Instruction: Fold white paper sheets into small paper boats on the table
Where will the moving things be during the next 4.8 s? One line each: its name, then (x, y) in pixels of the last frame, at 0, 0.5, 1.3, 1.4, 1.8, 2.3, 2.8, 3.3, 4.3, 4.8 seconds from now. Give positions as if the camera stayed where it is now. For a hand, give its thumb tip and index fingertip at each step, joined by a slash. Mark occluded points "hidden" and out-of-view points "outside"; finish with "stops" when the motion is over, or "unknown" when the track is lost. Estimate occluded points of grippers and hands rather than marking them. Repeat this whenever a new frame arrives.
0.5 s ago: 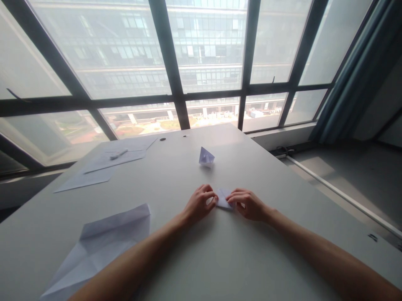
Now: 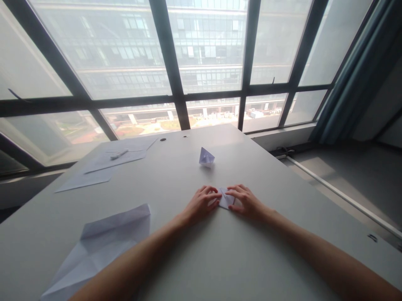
small folded white paper boat: (225, 199) (224, 196) (217, 202) (217, 201) (214, 201) (213, 198) (211, 187) (209, 185) (214, 197) (216, 200)
left hand: (218, 201)/(224, 196) (219, 200)/(224, 193) (217, 194)/(216, 196) (216, 193)/(214, 199) (214, 191)/(210, 199) (210, 188)/(213, 193) (199, 181)/(201, 182) (191, 177)/(191, 182) (213, 193)/(210, 185) (212, 191)/(210, 179)
right hand: (230, 206)/(224, 196) (230, 205)/(224, 194) (215, 192)/(222, 197) (215, 192)/(223, 197) (214, 192)/(221, 198) (216, 189)/(217, 195) (224, 180)/(225, 186) (227, 178)/(227, 181) (214, 195)/(217, 200) (214, 195)/(220, 201)

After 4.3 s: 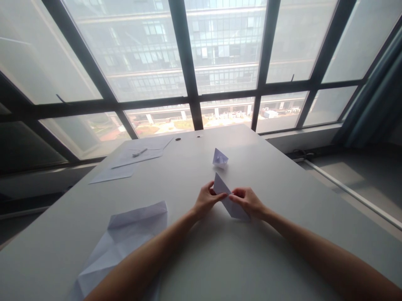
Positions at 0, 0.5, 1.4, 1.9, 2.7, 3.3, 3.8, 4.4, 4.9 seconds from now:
left hand: (229, 195)/(224, 186) (227, 192)/(225, 180) (229, 196)/(225, 179) (230, 193)/(228, 188) (228, 194)/(223, 176) (226, 194)/(223, 177) (227, 193)/(225, 183) (224, 196)/(226, 187) (205, 180)/(209, 178)
right hand: (229, 196)/(232, 202) (229, 196)/(235, 203) (227, 200)/(228, 195) (231, 193)/(234, 194) (234, 193)/(236, 195) (239, 191)/(242, 192) (234, 192)/(235, 190) (237, 191)/(237, 191) (240, 184)/(241, 188)

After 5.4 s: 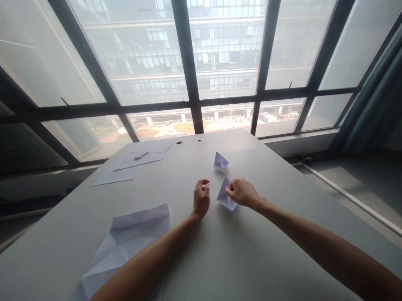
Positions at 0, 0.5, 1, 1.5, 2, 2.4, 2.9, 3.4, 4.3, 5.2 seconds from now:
small folded white paper boat: (227, 194) (234, 185) (240, 160) stops
creased white paper sheet: (130, 246) (130, 246) (130, 246) (130, 246) (130, 246) (130, 246) (144, 275) (189, 259) (197, 258) (209, 262)
left hand: (207, 184)/(209, 183) (216, 190)/(219, 192) (217, 191)/(220, 192) (217, 189)/(221, 192) (222, 192)/(226, 192) (199, 193)/(203, 191) (160, 262)/(164, 234) (166, 248)/(166, 226) (172, 257)/(172, 231) (148, 248)/(143, 227)
right hand: (228, 189)/(232, 194) (236, 183)/(239, 187) (240, 158)/(245, 160) (238, 158)/(242, 160) (241, 151)/(246, 158) (215, 194)/(221, 203) (178, 259)/(172, 232) (213, 251)/(203, 226) (219, 246)/(212, 224) (230, 243)/(219, 223)

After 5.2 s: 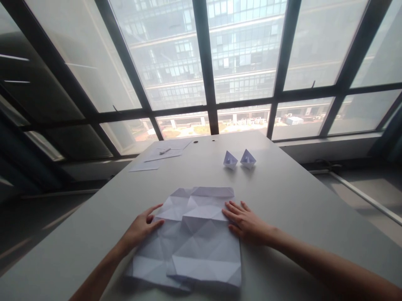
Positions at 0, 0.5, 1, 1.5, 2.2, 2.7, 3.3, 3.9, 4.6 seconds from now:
creased white paper sheet: (207, 230) (238, 228) (249, 223) (248, 235) (249, 237) (247, 230) (249, 225) (247, 217) (249, 216)
creased white paper sheet: (160, 238) (159, 250) stops
left hand: (165, 219)/(163, 205) (194, 208)/(202, 197) (243, 220)/(246, 202) unknown
right hand: (230, 227)/(222, 211) (253, 216)/(242, 206) (255, 213)/(248, 201) (251, 230)/(242, 208) (249, 227)/(242, 204) (250, 221)/(243, 202) (256, 215)/(249, 208) (259, 207)/(248, 206) (262, 204)/(253, 201)

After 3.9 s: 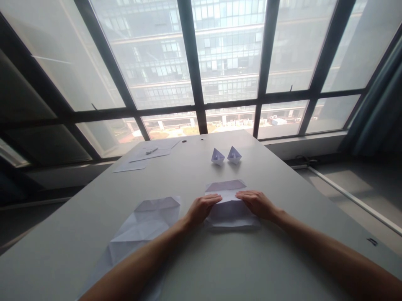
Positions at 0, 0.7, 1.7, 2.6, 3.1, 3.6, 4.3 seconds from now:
creased white paper sheet: (229, 205) (230, 202) (230, 190) (229, 203) (228, 208) stops
left hand: (216, 203)/(224, 200) (212, 201)/(219, 204) (211, 192)/(213, 187) (220, 211)/(224, 201) (224, 221)/(230, 201) (225, 219)/(229, 199) unknown
right hand: (243, 199)/(234, 199) (245, 195)/(237, 193) (248, 185)/(248, 176) (242, 201)/(232, 189) (235, 213)/(227, 198) (226, 215)/(225, 192) (233, 206)/(232, 188)

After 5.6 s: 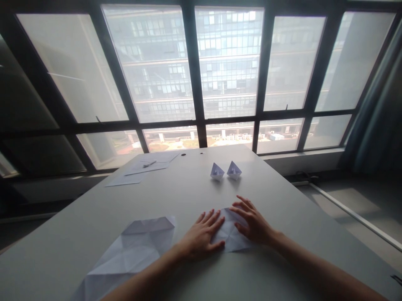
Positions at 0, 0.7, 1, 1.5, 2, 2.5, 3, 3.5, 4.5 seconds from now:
creased white paper sheet: (231, 230) (232, 229) (233, 227) (226, 231) (220, 236) (221, 236) (226, 237) stops
right hand: (238, 224)/(229, 211) (248, 215)/(233, 205) (243, 207)/(240, 194) (242, 224)/(229, 204) (223, 246)/(216, 219) (224, 255)/(216, 224) (226, 250)/(223, 216) (228, 243)/(227, 212) (228, 241)/(226, 213)

